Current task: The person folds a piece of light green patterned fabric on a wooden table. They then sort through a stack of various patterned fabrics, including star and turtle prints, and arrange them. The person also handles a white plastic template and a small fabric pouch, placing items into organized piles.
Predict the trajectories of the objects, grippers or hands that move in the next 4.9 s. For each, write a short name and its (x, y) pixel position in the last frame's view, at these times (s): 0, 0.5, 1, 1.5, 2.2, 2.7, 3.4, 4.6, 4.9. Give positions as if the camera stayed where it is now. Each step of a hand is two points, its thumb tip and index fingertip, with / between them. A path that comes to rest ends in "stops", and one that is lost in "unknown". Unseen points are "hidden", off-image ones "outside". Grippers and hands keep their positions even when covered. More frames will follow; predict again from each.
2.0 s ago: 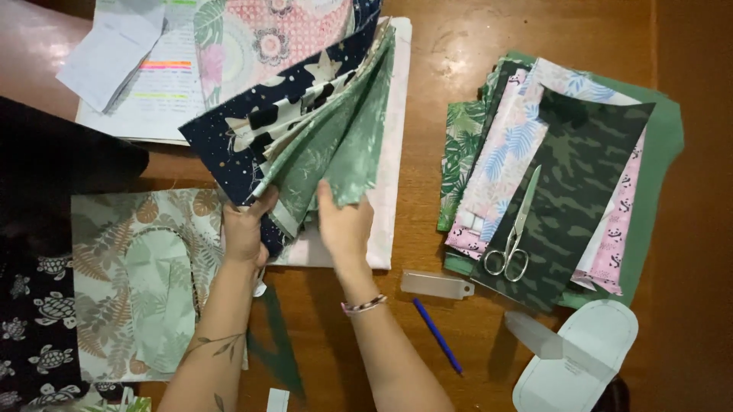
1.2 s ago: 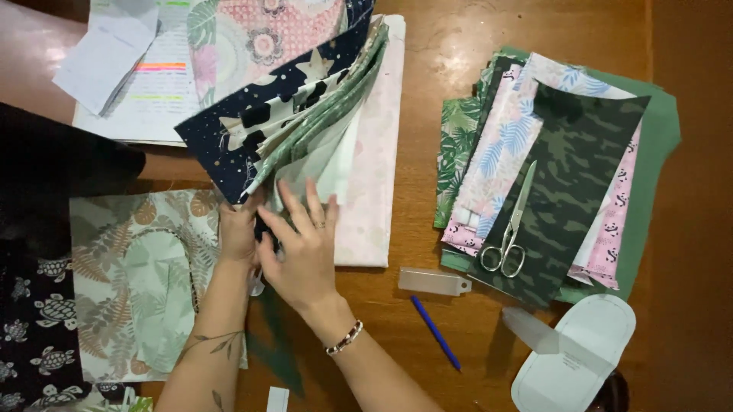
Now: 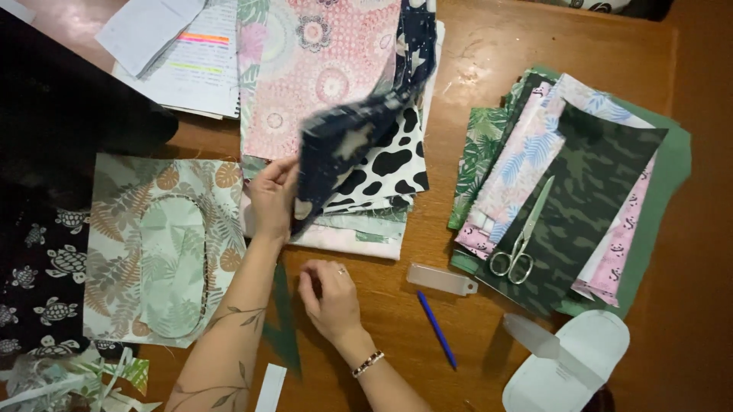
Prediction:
silver scissors: (522, 237) (522, 237) (522, 237) (522, 237) (522, 237) (522, 237) (522, 237) (533, 217) (519, 229)
left hand: (300, 166)/(302, 156) (306, 160)/(304, 154) (301, 158)/(301, 154) (378, 226)/(366, 182) (407, 220)/(423, 217) (404, 221)/(400, 240) (459, 367)/(458, 363) (534, 237)/(521, 207) (522, 218)/(508, 214)
right hand: (306, 275)/(304, 270) (296, 278)/(297, 272) (288, 285)/(292, 281) (289, 300)/(303, 297) (287, 294)/(295, 298) (289, 293)/(297, 302) outside/(500, 404) (588, 260)/(595, 243) (562, 252)/(588, 236)

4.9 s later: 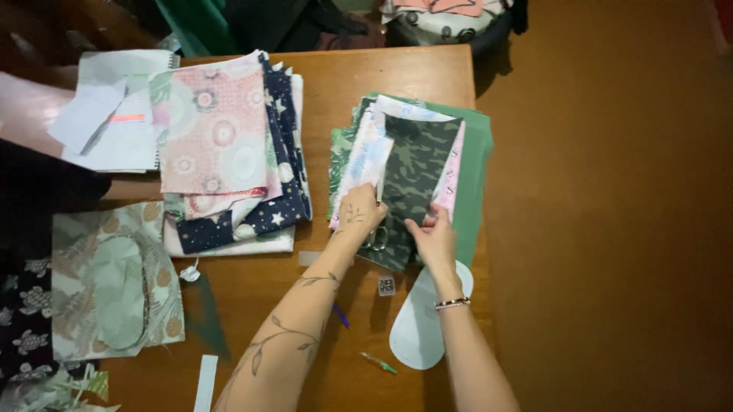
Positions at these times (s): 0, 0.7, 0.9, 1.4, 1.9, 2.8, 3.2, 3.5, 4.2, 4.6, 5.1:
silver scissors: (379, 212) (254, 165) (253, 172) (263, 187) stops
green camouflage fabric: (412, 177) (418, 170) (418, 170) (415, 162) (424, 167) (417, 187) stops
white fabric with blue and pink leaves: (366, 154) (366, 154) (366, 154) (372, 163) (373, 171) stops
pink panda print fabric: (450, 177) (450, 176) (449, 175) (445, 180) (453, 179) (430, 219) stops
white rectangular template strip: (205, 386) (205, 386) (205, 386) (205, 386) (205, 386) (211, 375) (207, 387) (204, 345) (240, 298) stops
stack of oval fabric cutouts: (119, 292) (119, 292) (119, 292) (119, 292) (119, 292) (119, 292) (119, 292) (119, 292) (144, 270) (239, 366) outside
left hand: (380, 204)/(373, 203) (256, 173)/(245, 160) (272, 179)/(249, 163) (362, 200)/(346, 177) (335, 220)/(323, 194) (222, 390)/(192, 369) (202, 398)/(203, 384) (147, 340)/(147, 332) (129, 298)/(126, 289) (216, 379)/(226, 356) outside
right hand: (406, 221)/(431, 207) (414, 201)/(447, 181) (411, 198)/(454, 179) (421, 189)/(447, 173) (419, 192)/(451, 175) (282, 340)/(283, 337) (208, 369)/(214, 342) (217, 328)/(217, 326) (105, 327)/(119, 308) (265, 397)/(276, 362) outside

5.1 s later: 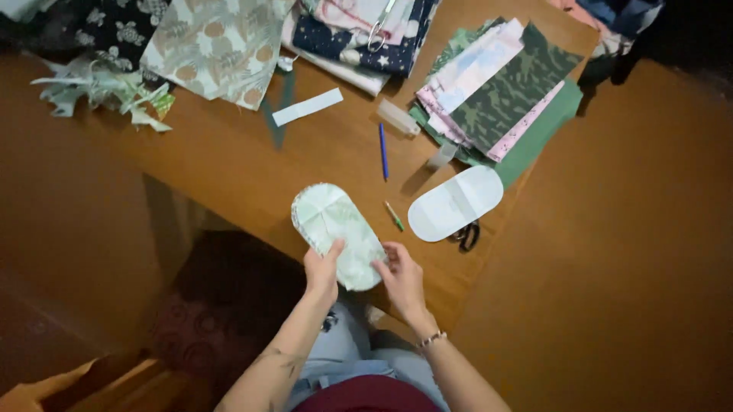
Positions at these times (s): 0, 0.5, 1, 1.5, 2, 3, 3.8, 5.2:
stack of oval fabric cutouts: (338, 236) (340, 223) stops
left hand: (346, 235)/(332, 232) (347, 241)/(342, 225) (353, 235)/(345, 232) (352, 230)/(344, 232) (351, 231)/(335, 229) (339, 212)/(338, 229) (351, 231)/(340, 240) (353, 229)/(344, 232)
right hand: (370, 262)/(382, 245) (378, 246)/(379, 236) (342, 265)/(343, 256) (371, 245)/(372, 239) (346, 259)/(341, 254) (356, 261)/(356, 256) (368, 250)/(374, 238) (354, 248)/(362, 242)

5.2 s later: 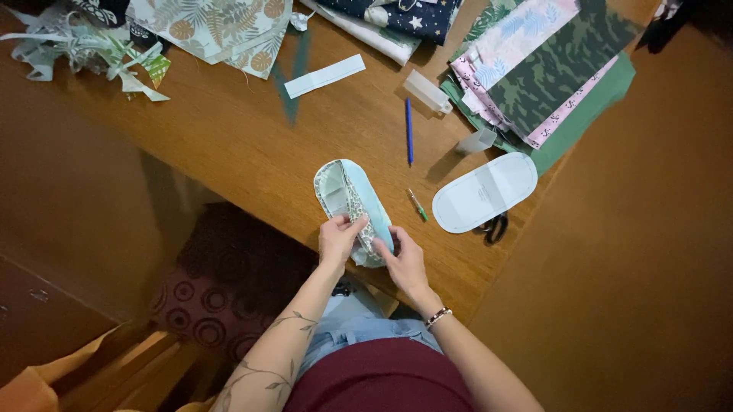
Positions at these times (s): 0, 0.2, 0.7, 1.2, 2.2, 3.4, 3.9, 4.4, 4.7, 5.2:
right hand: (373, 241)/(382, 233) (379, 240)/(383, 232) (381, 253)/(376, 244) (379, 256)/(371, 247) (386, 250)/(396, 222) (371, 251)/(383, 232) (387, 237)/(384, 252) (373, 244)/(378, 246) (368, 246)/(377, 241) (387, 236)/(382, 246)

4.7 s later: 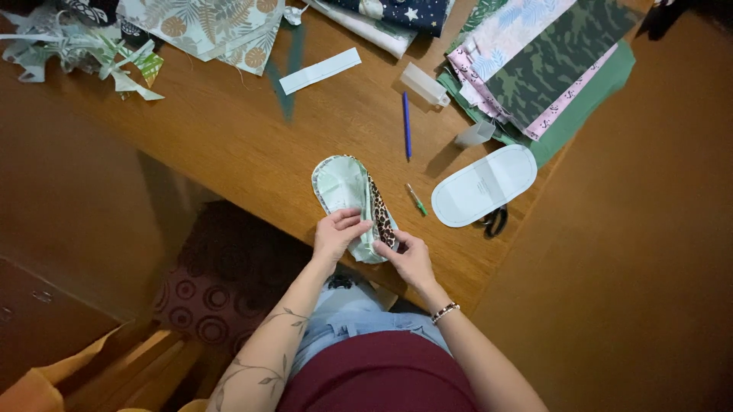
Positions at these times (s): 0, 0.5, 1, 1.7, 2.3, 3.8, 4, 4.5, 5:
stack of oval fabric cutouts: (354, 208) (354, 209) (352, 208) (351, 210) (343, 205) (360, 206) (340, 204) (285, 94) outside
left hand: (373, 224)/(361, 212) (368, 223)/(358, 211) (372, 220)/(359, 212) (362, 220)/(352, 213) (365, 218)/(356, 211) (342, 222)/(312, 213) (342, 203)/(320, 191) (270, 93)/(265, 79) outside
right hand: (369, 244)/(378, 238) (388, 233)/(383, 242) (364, 261)/(365, 240) (390, 236)/(401, 220) (365, 252)/(361, 239) (385, 237)/(385, 227) (363, 233)/(370, 214) (378, 210)/(381, 200) (435, 181)/(431, 178)

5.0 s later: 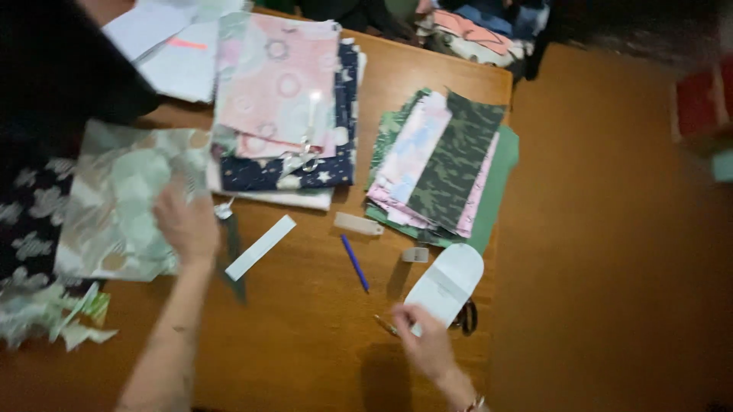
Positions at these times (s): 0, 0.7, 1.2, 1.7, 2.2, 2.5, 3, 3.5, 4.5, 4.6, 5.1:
green camouflage fabric: (458, 162) (463, 164) (476, 150) (475, 148) (467, 157) stops
white fabric with blue and pink leaves: (410, 149) (415, 146) (418, 152) (413, 149) (314, 205) (340, 375) (352, 394) (281, 363) (255, 363) (260, 366) (273, 373)
left hand: (197, 189)/(179, 176) (404, 186)/(383, 173) (395, 178)/(380, 172) (386, 146)/(368, 145) (271, 253)/(253, 232) (326, 398)/(317, 364) outside outside outside outside/(247, 411) outside/(257, 409)
right hand: (397, 317)/(393, 314) (468, 209)/(471, 210) (494, 200)/(494, 193) (490, 197)/(491, 189) (483, 224)/(487, 209) (383, 364)/(359, 335) (389, 343)/(349, 361) (363, 382)/(359, 350) (327, 391)/(330, 356) (326, 394)/(326, 362) (329, 392)/(325, 374)

